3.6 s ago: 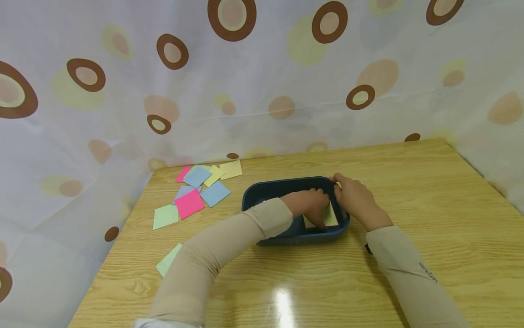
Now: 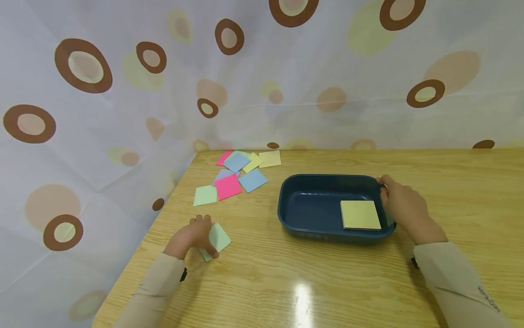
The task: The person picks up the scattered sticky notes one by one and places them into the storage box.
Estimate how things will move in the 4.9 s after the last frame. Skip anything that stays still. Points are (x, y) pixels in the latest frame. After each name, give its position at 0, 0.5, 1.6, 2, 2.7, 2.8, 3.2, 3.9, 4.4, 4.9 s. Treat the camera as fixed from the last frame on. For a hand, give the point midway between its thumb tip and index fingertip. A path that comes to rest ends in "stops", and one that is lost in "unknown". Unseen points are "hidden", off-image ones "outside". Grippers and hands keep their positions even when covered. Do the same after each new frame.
pale green sticky note pad: (214, 241) (217, 241) (328, 188) (357, 204) (363, 214) stops
left hand: (222, 237) (224, 235) (328, 189) (356, 208) (363, 216) (363, 216) (365, 217) (363, 218) stops

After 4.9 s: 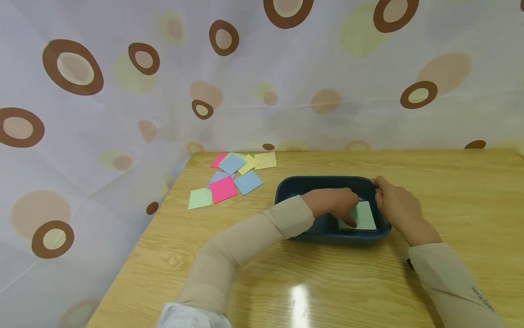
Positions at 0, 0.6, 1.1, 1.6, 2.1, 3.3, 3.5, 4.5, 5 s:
bright pink sticky note pad: (223, 190) (223, 190) (223, 190) (227, 189) (227, 189) (291, 171) (327, 186) (363, 213) (361, 215)
left hand: (357, 216) (290, 176) (239, 186) (239, 191) (235, 188) (296, 171) (330, 183) (368, 210) (367, 212)

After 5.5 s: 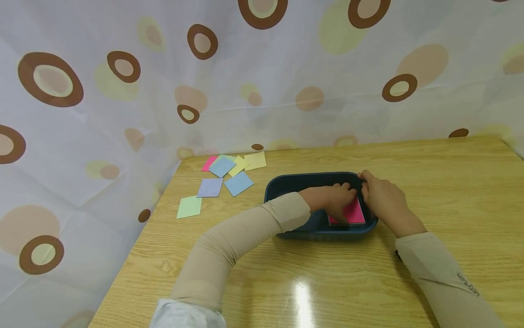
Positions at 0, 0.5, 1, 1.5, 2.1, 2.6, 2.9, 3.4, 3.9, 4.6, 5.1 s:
lavender sticky note pad: (210, 188) (210, 188) (210, 188) (210, 188) (210, 188) (210, 188) (208, 189) (208, 190) (208, 190) (207, 188) (235, 163)
left hand: (355, 207) (356, 208) (355, 210) (352, 205) (291, 163) (225, 176) (226, 185) (225, 187) (224, 187) (221, 185) (246, 167)

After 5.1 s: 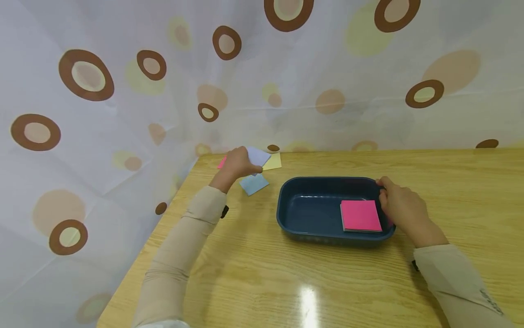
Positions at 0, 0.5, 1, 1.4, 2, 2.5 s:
lavender sticky note pad: (255, 158) (331, 176) (365, 207) (368, 213) stops
left hand: (262, 166) (327, 181) (362, 210) (366, 216) stops

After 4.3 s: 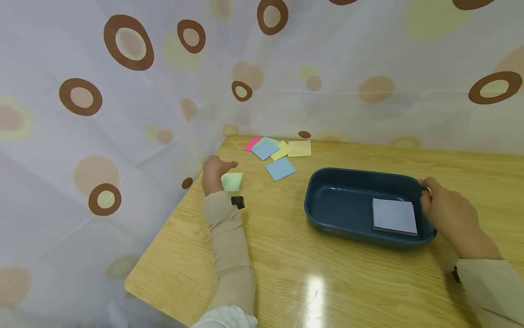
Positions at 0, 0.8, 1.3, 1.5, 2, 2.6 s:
light green sticky note pad: (230, 182) (232, 180) (235, 179) (235, 178) (244, 153) (298, 143)

